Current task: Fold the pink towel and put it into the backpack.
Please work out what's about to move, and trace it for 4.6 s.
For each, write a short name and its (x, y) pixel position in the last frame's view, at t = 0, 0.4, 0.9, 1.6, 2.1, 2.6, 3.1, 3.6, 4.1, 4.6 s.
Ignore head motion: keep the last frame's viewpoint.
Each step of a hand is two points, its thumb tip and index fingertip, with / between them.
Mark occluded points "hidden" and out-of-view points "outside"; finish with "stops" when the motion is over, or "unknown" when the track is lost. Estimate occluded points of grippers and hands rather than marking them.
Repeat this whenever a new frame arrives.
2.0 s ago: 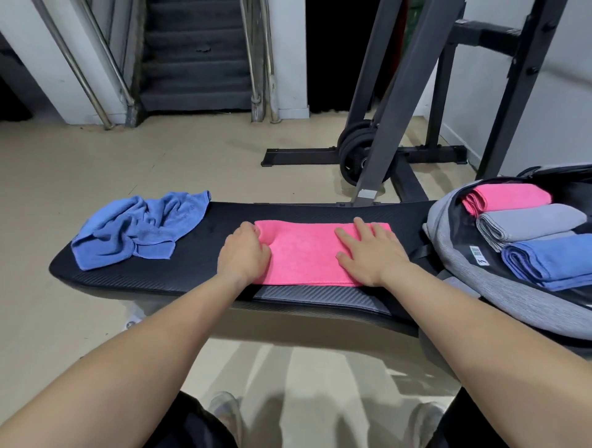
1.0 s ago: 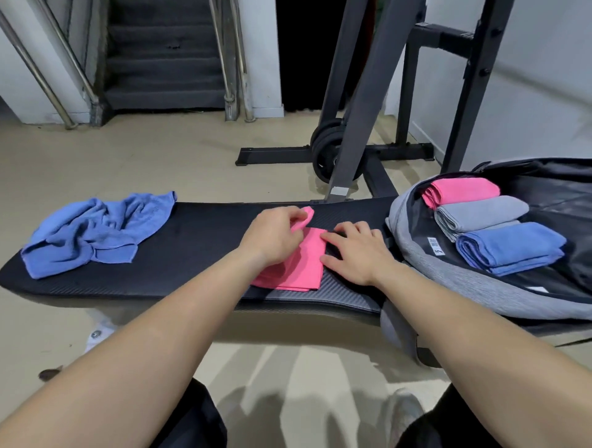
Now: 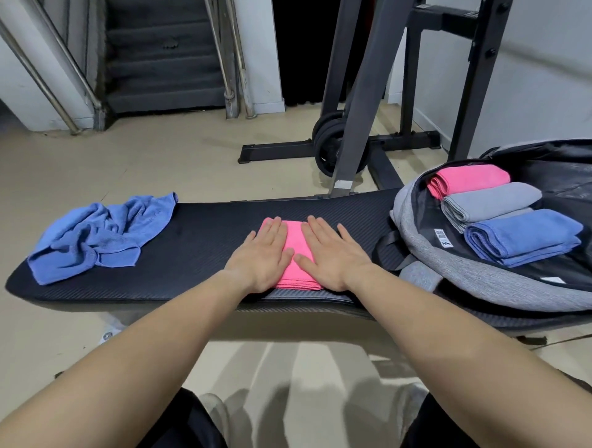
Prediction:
pink towel: (294, 256) (283, 270) (290, 269) (282, 246) (279, 254) (281, 254) (273, 256) (292, 254) (476, 215) outside
left hand: (289, 247)/(282, 223) (265, 243)/(255, 235) (281, 242)/(266, 230) (246, 234)/(251, 225) (248, 268)/(249, 254) (270, 228)/(266, 224) (267, 236)/(266, 228) (288, 254)/(272, 236) (461, 223)/(443, 194) (568, 261)/(557, 228)
right hand: (297, 253)/(305, 221) (298, 240)/(309, 239) (299, 246)/(313, 238) (314, 230)/(309, 221) (298, 239)/(317, 252) (274, 250)/(300, 232) (281, 255)/(283, 225) (292, 265)/(302, 241) (501, 204)/(509, 179) outside

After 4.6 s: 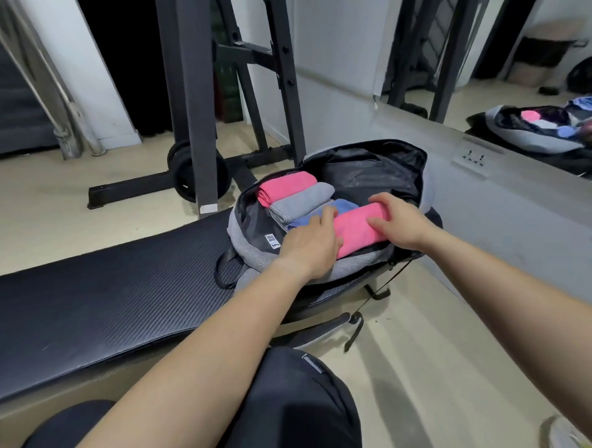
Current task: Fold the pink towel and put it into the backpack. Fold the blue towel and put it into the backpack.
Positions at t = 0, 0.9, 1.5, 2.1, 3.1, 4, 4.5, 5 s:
pink towel: (360, 228) (355, 237) (352, 242) (341, 250) (360, 243) (350, 242) stops
left hand: (340, 237)/(331, 214) (332, 240)/(323, 243) (347, 242)/(351, 243) (339, 241)/(326, 225) (288, 240)/(293, 247) (79, 276)/(88, 259) outside outside
right hand: (369, 219)/(370, 200) (363, 229)/(367, 213) (358, 225)/(361, 231) (341, 237)/(341, 212) (308, 243)/(305, 217) (116, 247)/(130, 217) outside outside

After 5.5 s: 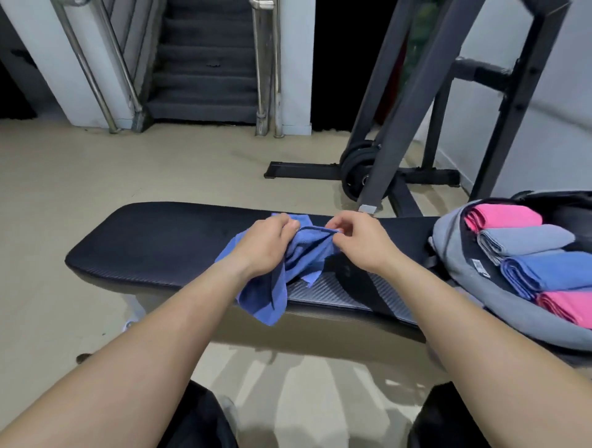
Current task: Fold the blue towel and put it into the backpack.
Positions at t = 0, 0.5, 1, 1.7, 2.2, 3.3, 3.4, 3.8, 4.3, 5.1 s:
blue towel: (287, 263) (303, 245) (313, 252) (327, 248) (330, 252) (332, 252) (327, 257) (340, 253) (333, 251) (320, 253)
left hand: (294, 221)/(283, 242) (276, 220)/(286, 217) (289, 230)/(289, 228) (308, 219)/(312, 224) (323, 228)/(312, 234) (315, 252)/(290, 265) (326, 238)/(304, 261) (334, 255)/(325, 261) (306, 241)/(296, 238) (291, 234)/(293, 230)
right hand: (340, 236)/(328, 236) (363, 214)/(360, 221) (344, 236)/(345, 216) (369, 219)/(358, 217) (340, 216)/(344, 223) (372, 217)/(361, 218) (359, 221)/(348, 225) (367, 216)/(361, 217) (372, 215)/(366, 213) (332, 212)/(336, 216)

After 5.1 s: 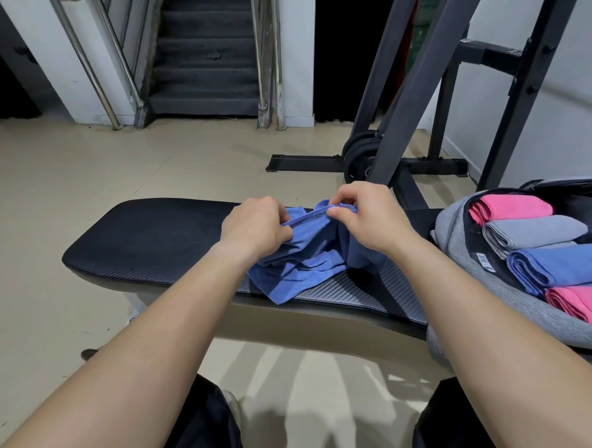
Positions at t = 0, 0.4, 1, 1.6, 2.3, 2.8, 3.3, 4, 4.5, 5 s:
blue towel: (310, 250) (319, 246) (324, 250) (321, 260) (315, 279) (309, 258) (313, 262) (322, 273) (332, 271) (330, 275)
left hand: (285, 230)/(287, 226) (314, 219)/(298, 219) (306, 229)/(282, 214) (276, 232)/(272, 235) (305, 244)/(311, 242) (266, 211)/(268, 217) (275, 222)/(265, 235) (344, 231)/(351, 213) (350, 217)/(349, 220) (368, 222)/(353, 227)
right hand: (328, 206)/(331, 210) (355, 187)/(355, 190) (373, 186)/(376, 190) (369, 211)/(372, 215) (318, 238)/(312, 239) (340, 201)/(340, 207) (344, 211)/(346, 217) (367, 246)/(360, 213) (384, 238)/(390, 240) (368, 225)/(370, 232)

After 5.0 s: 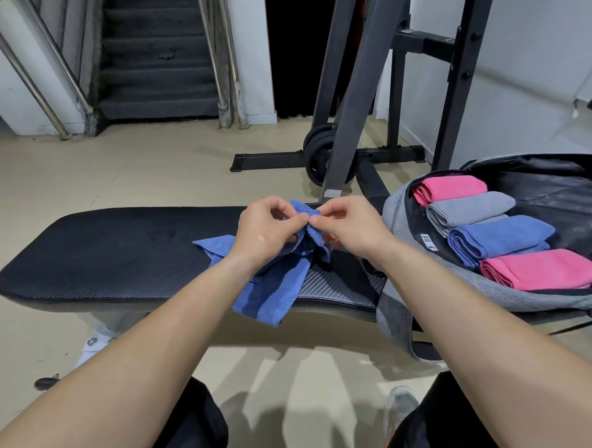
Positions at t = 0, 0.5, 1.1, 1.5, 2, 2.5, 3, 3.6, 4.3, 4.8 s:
blue towel: (276, 271) (268, 270) (266, 271) (269, 274) (286, 248) (304, 229) (292, 245) (295, 247) (294, 248) (282, 200)
left hand: (308, 215)/(295, 220) (287, 211)/(277, 217) (285, 219)/(288, 209) (305, 221)/(293, 224) (281, 225)/(270, 234) (283, 269)/(276, 282) (213, 234)/(215, 221) (219, 229)/(218, 237) (225, 257)/(225, 261) (180, 166)/(190, 170)
right hand: (309, 217)/(312, 224) (295, 219)/(300, 228) (298, 219)/(297, 223) (300, 223)/(308, 227) (329, 173)/(329, 178) (349, 117)/(347, 122) (375, 165)/(374, 168) (377, 171)/(379, 176) (376, 161)/(377, 167) (391, 103)/(389, 113)

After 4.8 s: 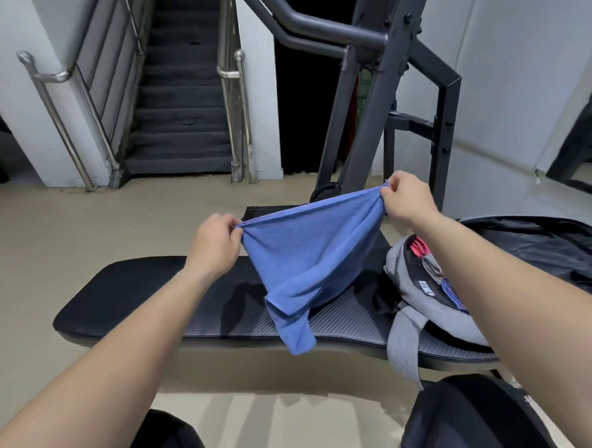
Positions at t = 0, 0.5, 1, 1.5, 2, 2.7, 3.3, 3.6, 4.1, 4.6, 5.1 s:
blue towel: (310, 254) (298, 205) (298, 289) (294, 270) (293, 277) (286, 280) (299, 279) (297, 280) (295, 282) (296, 281) (281, 283)
left hand: (235, 228)/(240, 230) (218, 140)/(225, 143) (212, 193)/(209, 204) (228, 214)/(230, 219) (233, 265)/(234, 271) (231, 280)/(236, 275) (238, 294)/(227, 275) (231, 296)/(230, 278) (219, 300)/(219, 287) (222, 288)/(221, 277) (226, 264)/(221, 279)
right hand: (388, 186)/(387, 192) (412, 158)/(406, 165) (374, 193)/(378, 204) (355, 207)/(357, 210) (341, 260)/(349, 264) (322, 282)/(320, 280) (243, 295)/(244, 284) (250, 274)/(249, 278) (242, 294)/(247, 294) (249, 288)/(242, 291) (283, 281)/(280, 264)

